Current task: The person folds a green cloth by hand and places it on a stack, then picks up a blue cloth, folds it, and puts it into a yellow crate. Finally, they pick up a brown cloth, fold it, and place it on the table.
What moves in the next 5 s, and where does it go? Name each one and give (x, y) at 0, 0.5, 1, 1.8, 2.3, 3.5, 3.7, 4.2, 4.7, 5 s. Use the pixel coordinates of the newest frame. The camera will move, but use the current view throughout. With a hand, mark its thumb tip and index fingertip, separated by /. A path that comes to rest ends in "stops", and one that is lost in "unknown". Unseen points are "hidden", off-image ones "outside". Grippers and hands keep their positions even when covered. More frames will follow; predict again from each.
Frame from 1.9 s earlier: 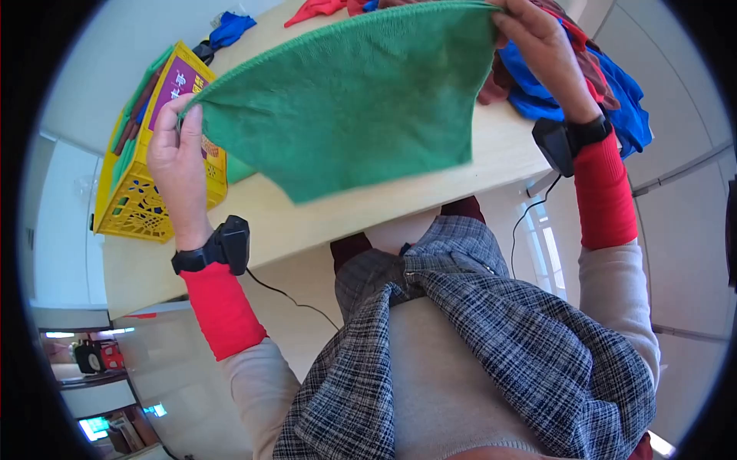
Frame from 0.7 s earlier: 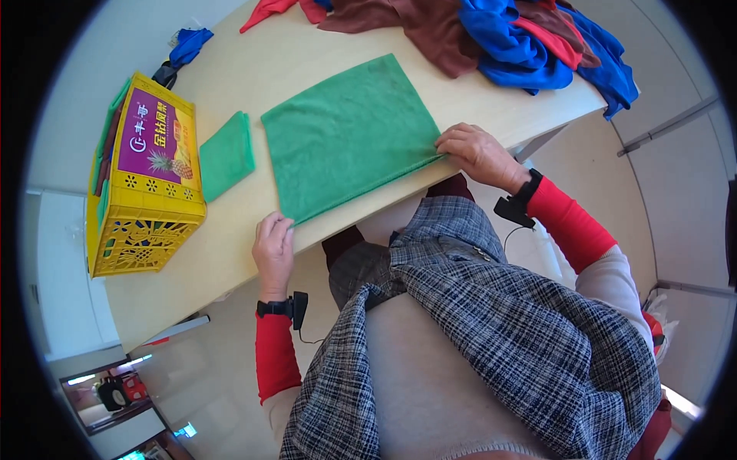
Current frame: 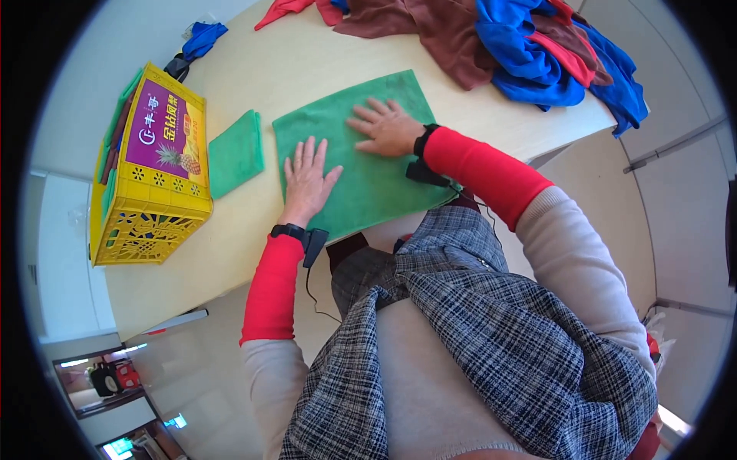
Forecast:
green cloth: (359, 159) (365, 159) (363, 165) (363, 165) (362, 173) (356, 162) (353, 163) (360, 179) (371, 173) (362, 182)
left hand: (335, 168)/(318, 141) (325, 146)/(306, 123) (312, 132)/(297, 115) (321, 221)/(303, 196) (320, 261)/(316, 237) (283, 194)/(266, 181) (288, 212)/(267, 198) (293, 227)/(275, 212) (343, 206)/(328, 180) (332, 202)/(313, 179)
right hand: (362, 145)/(354, 117) (349, 129)/(350, 100) (382, 100)/(386, 78) (436, 173)/(438, 139) (448, 208)/(429, 180) (419, 126)/(424, 115) (423, 145)/(428, 125) (441, 153)/(440, 139) (324, 219)/(323, 183) (376, 164)/(380, 133)

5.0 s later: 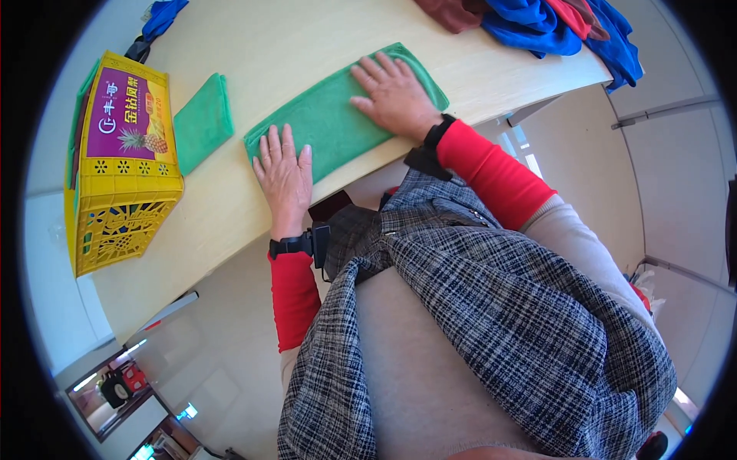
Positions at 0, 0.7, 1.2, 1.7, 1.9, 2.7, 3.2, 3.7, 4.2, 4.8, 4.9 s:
green cloth: (340, 121) (343, 116) (343, 116) (339, 114) (333, 117) (356, 107) (366, 110) (353, 107) (346, 115) (364, 105) (360, 112)
left hand: (307, 147)/(284, 126) (323, 147)/(300, 123) (290, 156)/(267, 138) (271, 153)/(264, 151) (258, 159)/(256, 147) (346, 77)/(315, 48) (345, 90)/(335, 75) (346, 149)/(329, 121) (354, 148)/(326, 123) (331, 120)/(313, 96) unknown
right hand: (354, 100)/(356, 67) (351, 126)/(352, 85) (391, 88)/(396, 55) (343, 172)/(341, 115) (339, 181)/(337, 122) (361, 214)/(339, 173) (369, 208)/(345, 171) (356, 198)/(346, 162) (333, 116)/(330, 82) (328, 136)/(326, 100) (337, 130)/(334, 96)

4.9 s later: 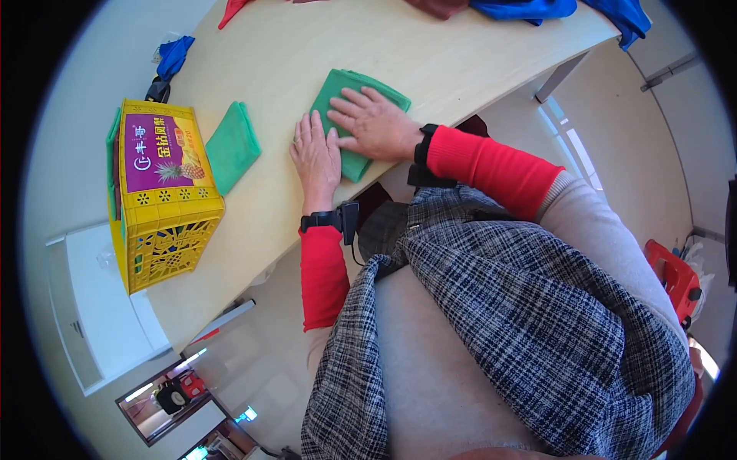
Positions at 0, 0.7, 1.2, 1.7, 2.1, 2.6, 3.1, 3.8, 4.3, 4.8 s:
green cloth: (357, 120) (349, 130) (349, 127) (354, 129) (349, 128) (351, 130) (356, 130) (339, 136) (341, 141) (327, 174)
right hand: (337, 140)/(331, 108) (352, 134)/(353, 115) (347, 137)/(343, 101) (352, 127)/(351, 87) (344, 140)/(343, 96) (357, 129)/(351, 93) (337, 133)/(319, 111) (332, 157)/(321, 116) (340, 131)/(332, 99) unknown

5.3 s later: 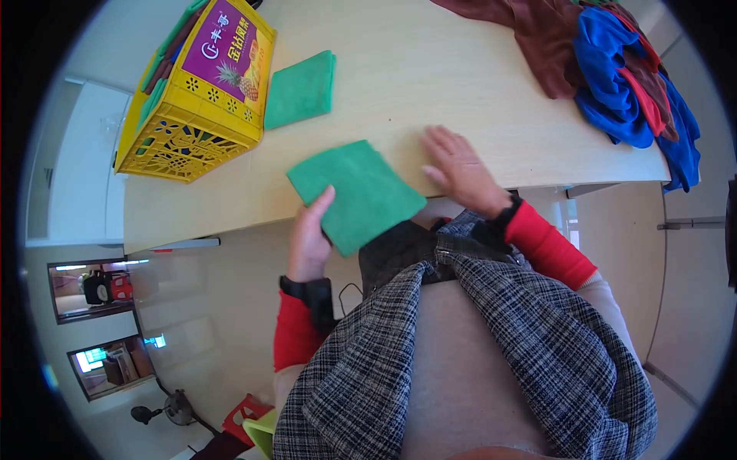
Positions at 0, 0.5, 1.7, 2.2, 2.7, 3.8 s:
green cloth: (357, 193) (287, 77) (317, 79) stops
blue cloth: (607, 78) (607, 78) (609, 48) (591, 55) (489, 124) (449, 114)
left hand: (326, 185)/(335, 174) (266, 78)/(274, 75) unknown
right hand: (427, 170)/(425, 138) (463, 160)/(467, 132) (592, 60)/(599, 48) (514, 58)/(522, 59) (391, 206)/(388, 193) (468, 156)/(466, 143)

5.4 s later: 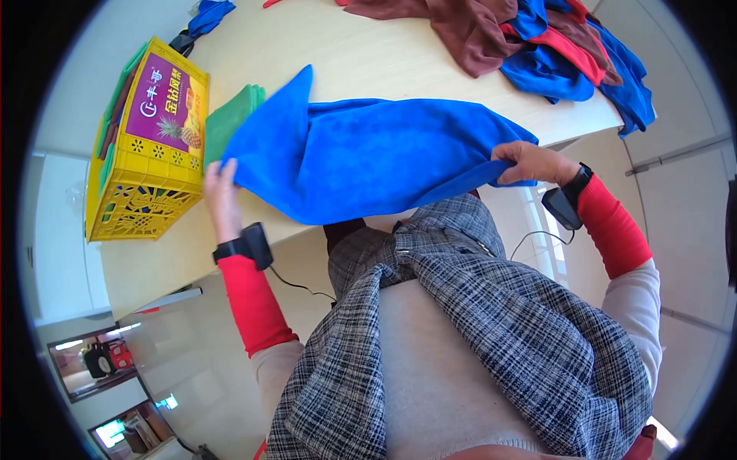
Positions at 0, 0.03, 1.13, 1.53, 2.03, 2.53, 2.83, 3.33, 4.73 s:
blue cloth: (368, 155) (372, 151) (370, 108) (375, 123) (372, 118) (376, 121) (354, 116) (339, 114) (323, 124)
left hand: (238, 163)/(236, 166) (225, 159)/(223, 160) (178, 194)/(176, 185) (192, 205)/(192, 199) (190, 200)/(184, 194) (200, 218)/(196, 213) (202, 209)/(200, 212) (314, 79)/(313, 72) (294, 105)/(295, 97)
right hand: (501, 185)/(497, 175) (502, 180)/(497, 169) (515, 105)/(518, 95) (510, 137)/(509, 127) (512, 135)/(514, 130) (510, 110)/(508, 109) (515, 84)/(509, 77) (326, 75)/(315, 61) (312, 105)/(306, 90)

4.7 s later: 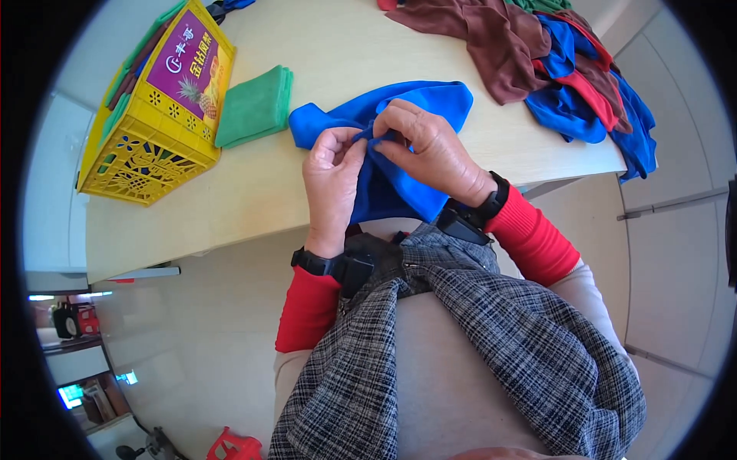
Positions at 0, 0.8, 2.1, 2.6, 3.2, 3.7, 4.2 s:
blue cloth: (389, 167) (392, 167) (424, 71) (430, 118) (424, 116) (406, 153) (412, 150)
left hand: (362, 139)/(363, 131) (372, 153)/(368, 148) (168, 136)/(153, 139) (206, 68)/(204, 61) (308, 177)/(314, 170) (350, 226)/(346, 223) (320, 94)/(315, 93)
right hand: (383, 146)/(383, 132) (376, 131)/(367, 119) outside (567, 21)/(552, 20) (517, 158)/(514, 147) (457, 203)/(453, 189) (357, 246)/(341, 212)

